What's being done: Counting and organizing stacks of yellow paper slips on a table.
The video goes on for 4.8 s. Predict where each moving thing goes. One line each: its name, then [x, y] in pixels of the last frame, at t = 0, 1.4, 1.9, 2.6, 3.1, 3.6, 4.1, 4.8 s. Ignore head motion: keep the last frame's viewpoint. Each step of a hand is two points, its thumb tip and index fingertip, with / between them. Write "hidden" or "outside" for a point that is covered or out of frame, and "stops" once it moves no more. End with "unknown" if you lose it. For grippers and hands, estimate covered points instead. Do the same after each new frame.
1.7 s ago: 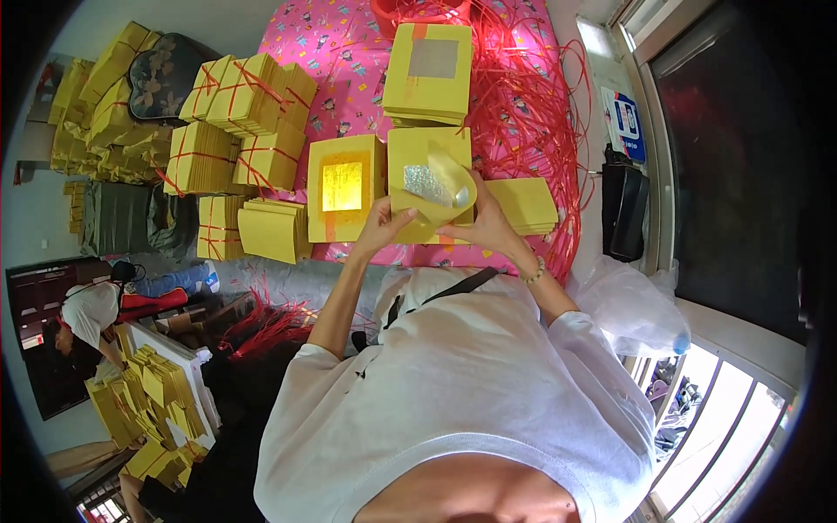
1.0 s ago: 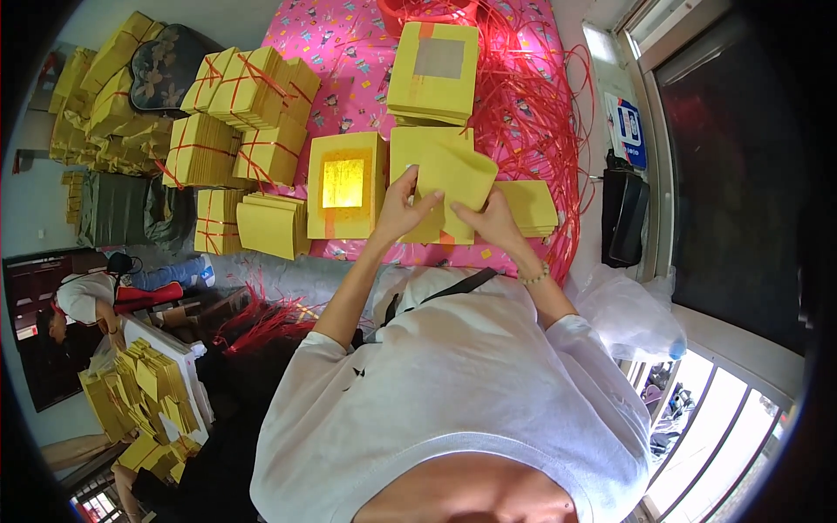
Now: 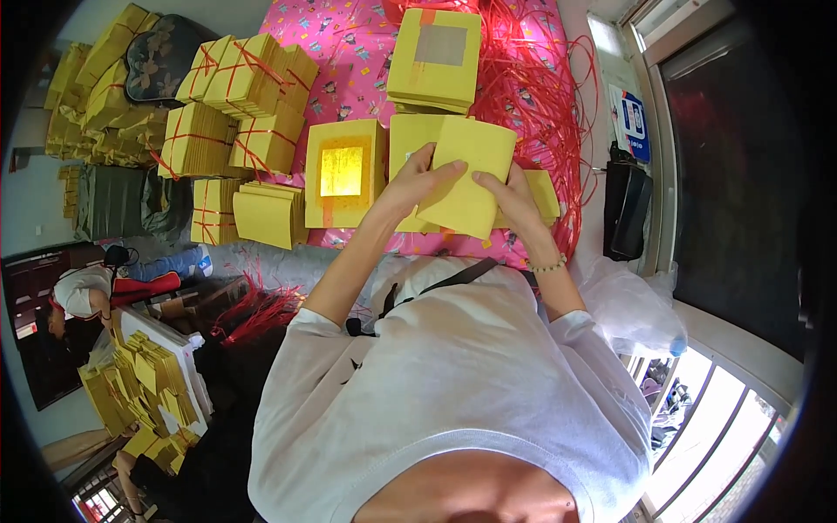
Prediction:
yellow paper sheaf with silver foil: [467, 177] [471, 172] [472, 173] [466, 185] [463, 188] [462, 179] [467, 165] [500, 181]
left hand: [463, 165]/[461, 151] [467, 156]/[464, 143] [465, 163]/[457, 145] [457, 174]/[452, 151] [456, 174]/[452, 151] [453, 165]/[452, 146] [457, 153]/[456, 141] [500, 160]/[504, 143]
right hand: [476, 175]/[475, 155] [480, 162]/[474, 152] [483, 164]/[477, 154] [504, 148]/[496, 150] [495, 174]/[486, 175] [487, 185]/[479, 192] [491, 188]/[481, 196] [531, 187]/[529, 179]

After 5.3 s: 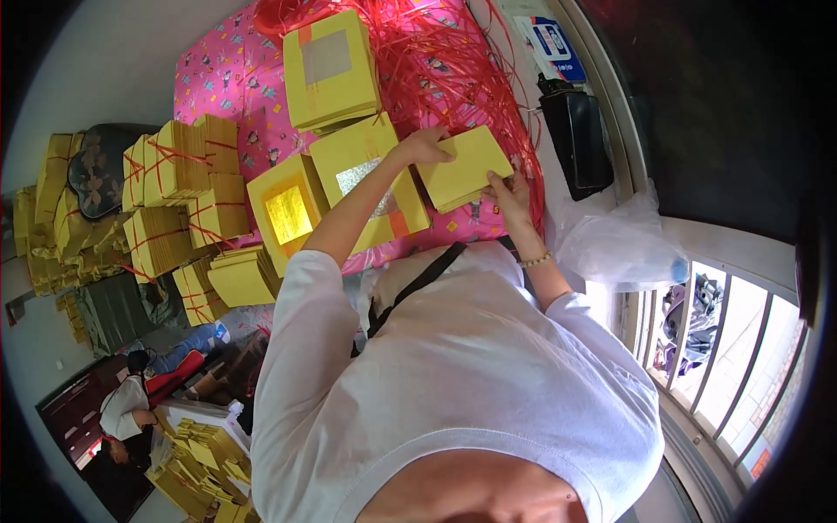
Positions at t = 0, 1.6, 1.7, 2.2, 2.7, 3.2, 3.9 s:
yellow paper sheaf with silver foil: [463, 165] [409, 195] stops
left hand: [450, 161]/[446, 142] [389, 244]/[380, 221] [388, 244]/[380, 224] [386, 243]/[381, 228] [385, 239]/[380, 229] [371, 221]/[372, 208] [324, 223]/[317, 215]
right hand: [490, 172]/[494, 170] [423, 233]/[415, 217] [421, 230]/[417, 219] [420, 230]/[416, 217] [413, 217]/[418, 212] [398, 200]/[395, 187] [423, 132]/[407, 135]

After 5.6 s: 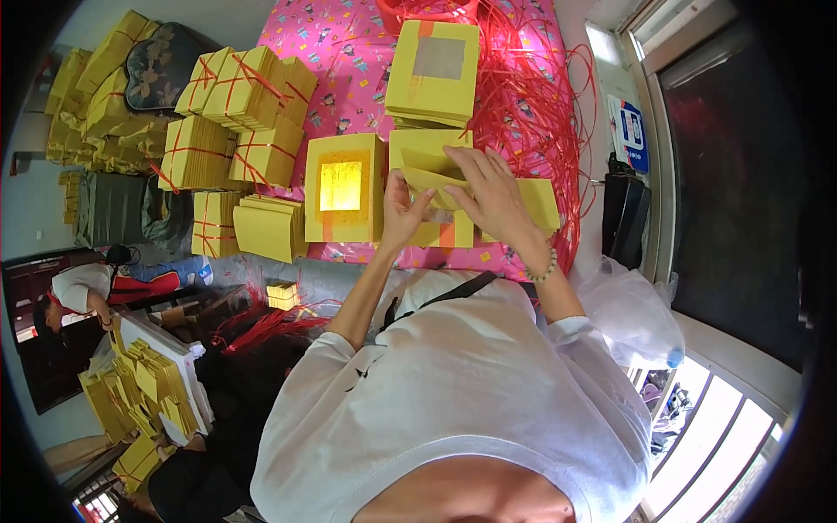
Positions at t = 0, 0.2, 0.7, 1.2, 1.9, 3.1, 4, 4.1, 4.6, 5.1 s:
yellow paper sheaf with silver foil: [435, 175] [434, 176] [439, 181] [461, 188] [471, 188] [468, 211] [464, 192] [466, 193] [464, 180] [486, 202]
left hand: [436, 190]/[423, 170] [430, 193]/[414, 167] [434, 192]/[427, 168] [455, 178]/[454, 165] [466, 176]/[462, 163] [459, 196]/[455, 169] [454, 176]/[456, 164] [454, 175]/[455, 163] [452, 165]/[448, 152] [480, 182]/[482, 165]
right hand: [456, 186]/[454, 151] [453, 194]/[452, 157] [452, 196]/[458, 147] [472, 186]/[468, 176] [482, 187]/[476, 180] [504, 172]/[500, 183] [485, 202]/[475, 213] [484, 205]/[474, 215] [483, 222]/[472, 220] [512, 203]/[504, 204]

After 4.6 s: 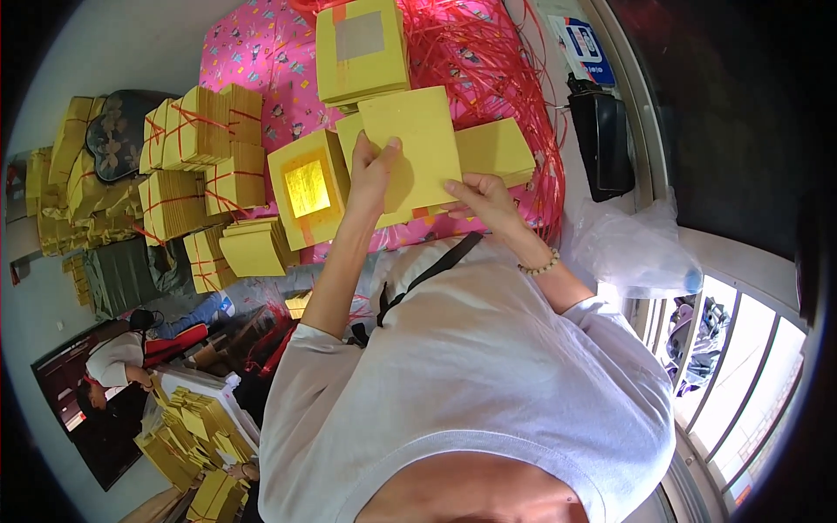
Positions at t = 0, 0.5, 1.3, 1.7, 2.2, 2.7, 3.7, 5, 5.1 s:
yellow paper sheaf with silver foil: [412, 148] [471, 158] [497, 146] [490, 144] [453, 158] stops
yellow paper sheaf with silver foil: [351, 141] [351, 141] [351, 141] [351, 141] [351, 141] [351, 141] [385, 169] [380, 164] [386, 168]
left hand: [398, 137]/[392, 125] [433, 145]/[433, 126] [488, 146]/[486, 128] [493, 154]/[486, 130] [453, 145]/[452, 130] [410, 227]/[402, 207] [408, 224]/[400, 206] [374, 199]/[376, 177] [376, 190]/[374, 166]
right hand: [448, 184]/[439, 184] [475, 156]/[468, 159] [506, 170]/[502, 176] [511, 171]/[521, 167] [497, 163]/[503, 155] [444, 215]/[438, 198] [438, 205]/[442, 201] [403, 205]/[398, 132] [405, 203]/[398, 139]

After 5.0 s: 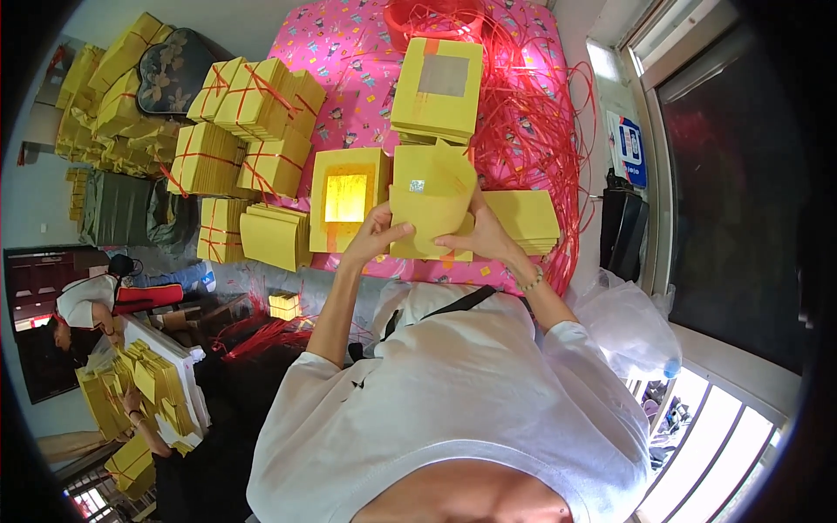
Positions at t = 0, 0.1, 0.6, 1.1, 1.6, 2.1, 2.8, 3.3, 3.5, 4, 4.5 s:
yellow paper sheaf with silver foil: [435, 200] [439, 205] [445, 210] [467, 202] [468, 205] [472, 202] [483, 207] [467, 212] [467, 214] [466, 210] [468, 199]
left hand: [411, 229]/[418, 209] [415, 221]/[419, 199] [434, 217]/[428, 187] [455, 191]/[456, 177] [454, 191]/[460, 180] [460, 185]/[462, 172] [460, 201]/[461, 183] [450, 197]/[451, 182] [453, 198]/[454, 183] [451, 192]/[454, 177] [454, 178]/[460, 169]
right hand: [437, 243]/[453, 175] [440, 242]/[450, 182] [443, 235]/[448, 197] [470, 202]/[471, 184] [477, 201]/[473, 188] [485, 197]/[478, 186] [488, 212]/[491, 186] [497, 186]/[490, 178] [502, 181]/[494, 176] [492, 203]/[483, 203] [487, 205]/[480, 213]

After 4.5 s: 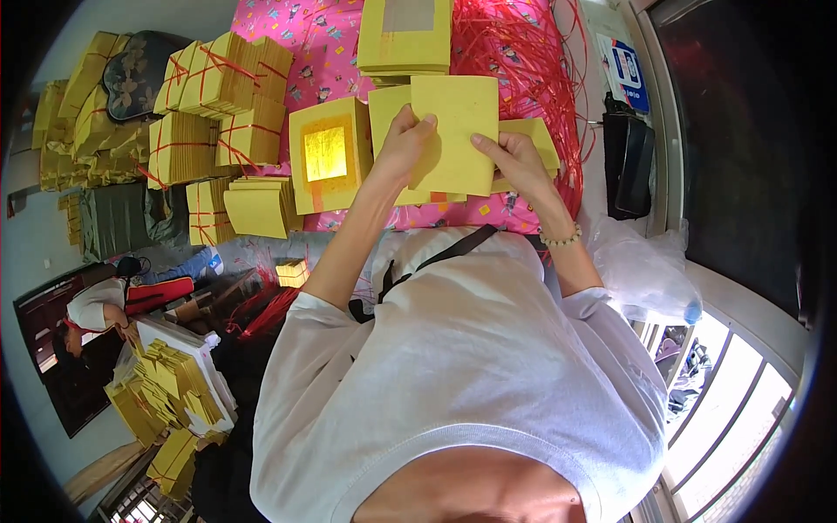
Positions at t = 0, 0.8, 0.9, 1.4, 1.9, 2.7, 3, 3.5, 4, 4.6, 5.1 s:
yellow paper sheaf with silver foil: [452, 135] [452, 113] [454, 122] [508, 139] [522, 148] [517, 153] [512, 148] stops
left hand: [433, 114]/[439, 104] [424, 103]/[424, 92] [423, 111]/[425, 99] [490, 116]/[497, 111] [520, 132]/[512, 125] [516, 146]/[514, 126] [506, 173]/[513, 143] [478, 169]/[483, 146] [427, 210]/[429, 187] [422, 204]/[421, 189] [423, 201]/[419, 193]
right hand: [474, 139]/[468, 148] [475, 160]/[470, 167] [471, 172]/[466, 176] [524, 151]/[519, 150] [537, 163]/[532, 167] [520, 170]/[536, 152] [516, 176]/[529, 153] [518, 169]/[528, 148] [520, 159]/[525, 145] [458, 203]/[457, 188] [454, 195]/[457, 190]

